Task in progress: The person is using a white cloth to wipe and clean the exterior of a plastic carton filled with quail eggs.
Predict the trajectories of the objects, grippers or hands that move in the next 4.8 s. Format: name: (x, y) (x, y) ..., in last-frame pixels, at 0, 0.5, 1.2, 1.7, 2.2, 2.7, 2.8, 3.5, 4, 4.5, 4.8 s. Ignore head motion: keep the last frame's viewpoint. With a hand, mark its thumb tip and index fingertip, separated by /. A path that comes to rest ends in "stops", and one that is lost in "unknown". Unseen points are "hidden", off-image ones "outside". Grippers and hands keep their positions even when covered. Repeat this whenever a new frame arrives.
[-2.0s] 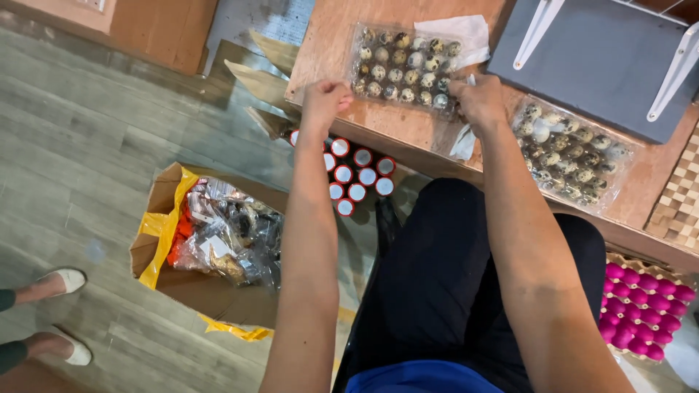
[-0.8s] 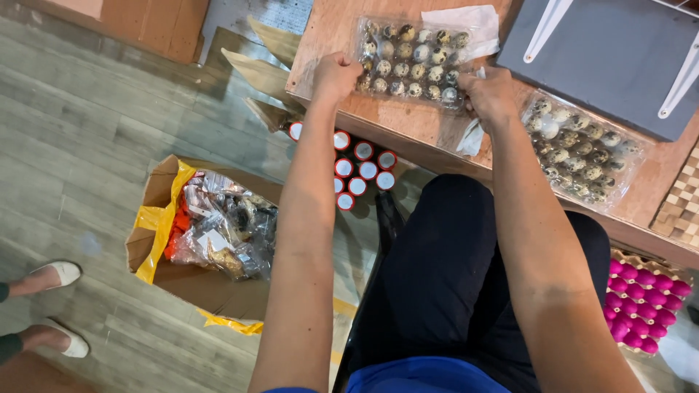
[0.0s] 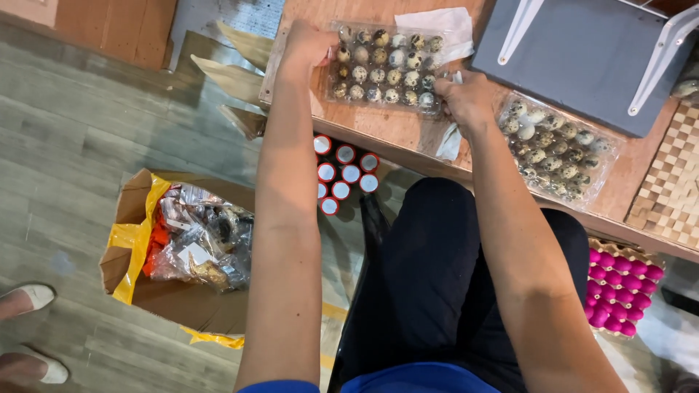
white wiping cloth: (450, 140) (462, 126) (464, 115) (456, 150) (453, 149) (449, 154) (449, 154) (447, 155) stops
left hand: (335, 40)/(333, 44) (337, 41)/(333, 44) (336, 43)/(334, 47) (330, 83)/(331, 77) (329, 79)/(324, 73) (343, 98)/(314, 84) (348, 100)/(318, 89) (341, 93)/(317, 100) (379, 102)/(333, 98) (373, 95)/(337, 98) (303, 87)/(285, 77)
right hand: (436, 89)/(439, 90) (450, 58)/(445, 62) (443, 54)/(444, 62) (435, 96)/(438, 101) (437, 93)/(435, 98) (434, 108)/(440, 99) (433, 108)/(440, 97) (430, 111)/(443, 100) (431, 106)/(441, 100) (432, 102)/(442, 97) (427, 104)/(431, 90)

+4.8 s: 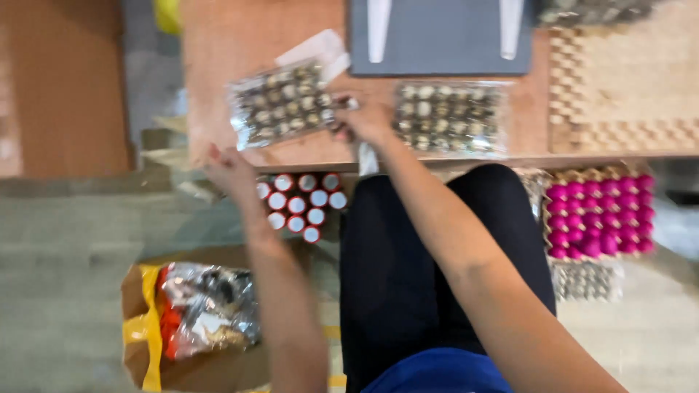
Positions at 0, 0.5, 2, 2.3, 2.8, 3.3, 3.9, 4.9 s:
clear plastic quail egg carton: (281, 103) (289, 96) hidden hidden hidden outside outside hidden
white wiping cloth: (367, 157) (388, 154) outside (503, 171) (460, 168) (438, 115) (398, 100) (478, 83)
left hand: (228, 146)/(211, 144) (241, 130)/(237, 120) outside (497, 174)/(493, 160) (430, 169)/(424, 159) (390, 140)/(384, 132) (389, 140)/(389, 130) (392, 138)/(391, 130)
right hand: (332, 120)/(333, 106) (355, 112)/(349, 90) outside (574, 136)/(533, 126) (491, 180)/(491, 175) (453, 125)/(450, 120) (394, 128)/(391, 112) (442, 117)/(463, 86)

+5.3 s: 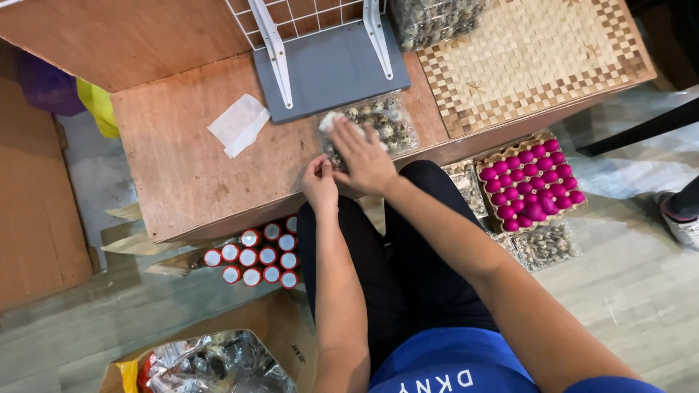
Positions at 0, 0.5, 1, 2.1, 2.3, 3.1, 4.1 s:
clear plastic quail egg carton: (371, 131) (364, 132) (359, 133) (358, 141) (359, 146) (409, 259) (413, 251)
white wiping cloth: (330, 122) (361, 120) (394, 92) hidden hidden hidden (383, 185)
left hand: (326, 160)/(323, 156) (327, 161)/(326, 157) (324, 162)/(321, 154) (332, 165)/(312, 158) (331, 176)/(311, 168) (377, 307)/(348, 274) (389, 321)/(355, 285)
right hand: (328, 175)/(327, 128) (346, 158)/(356, 126) (382, 121)/(392, 96) (401, 136)/(392, 120) (393, 161)/(389, 136) (445, 239)/(433, 237) (411, 235)/(409, 236)

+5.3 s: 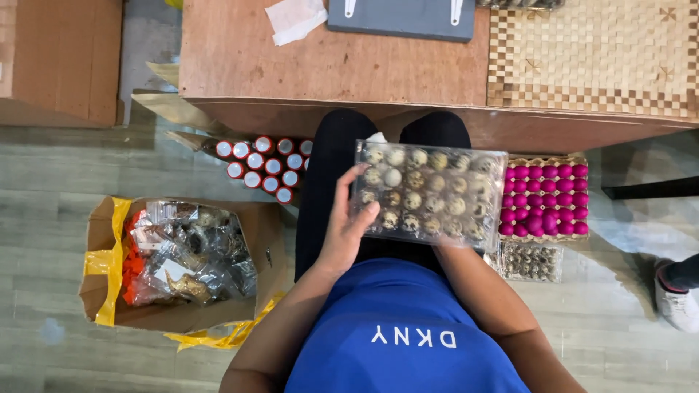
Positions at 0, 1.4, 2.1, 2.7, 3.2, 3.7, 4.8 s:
clear plastic quail egg carton: (429, 193) (385, 201) (388, 194) (423, 169) (479, 133) outside hidden
white wiping cloth: (377, 139) (338, 152) (352, 149) (363, 146) (419, 112) outside (482, 102)
left hand: (376, 202)/(360, 163) (294, 166)/(360, 166) (306, 156)/(361, 156) (362, 150)/(388, 145) (434, 142)/(429, 122) outside (485, 100)/(479, 105)
right hand: (458, 175)/(437, 174) (430, 198)/(420, 170) (433, 193)/(448, 135) (466, 171)/(483, 133) (524, 141)/(534, 116) outside (488, 125)/(491, 116)

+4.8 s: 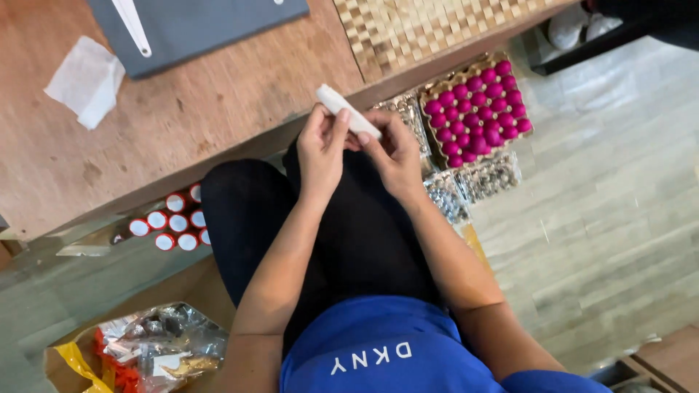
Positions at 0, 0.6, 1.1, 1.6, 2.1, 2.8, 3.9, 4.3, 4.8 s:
clear plastic quail egg carton: (407, 120) (407, 120) (407, 120) (399, 122) (399, 114) (413, 133) (186, 144) (195, 137) (186, 141)
white wiping cloth: (347, 111) (390, 155) (404, 169) (408, 162) (409, 161) hidden hidden (333, 44) (275, 59)
left hand: (347, 111)/(346, 115) (327, 148)/(331, 140) (327, 141)/(335, 133) (329, 137)/(336, 127) (327, 132)/(336, 124) (322, 137)/(327, 128) (210, 151)/(213, 136) (221, 146)/(219, 132) (216, 149)/(212, 130)
right hand: (366, 132)/(366, 120) (420, 163)/(416, 160) (410, 154)/(413, 165) (413, 140)/(414, 154) (410, 142)/(407, 144) (440, 166)/(442, 166) (289, 85)/(294, 87) (334, 80)/(305, 61) (289, 80)/(279, 71)

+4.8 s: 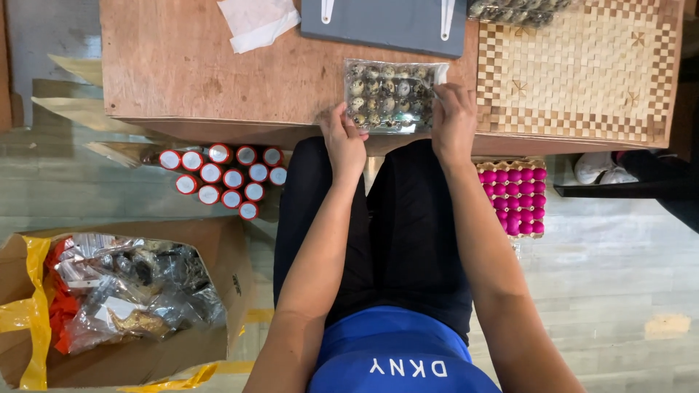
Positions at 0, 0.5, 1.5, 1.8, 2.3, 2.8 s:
white wiping cloth: (440, 76) (389, 66) (396, 93) (398, 101) (437, 85) (398, 65)
right hand: (440, 97)/(437, 86) (393, 78)/(383, 64) (364, 88)/(355, 71) (426, 94)/(419, 80) (396, 84)/(399, 60) (353, 82)/(352, 60)

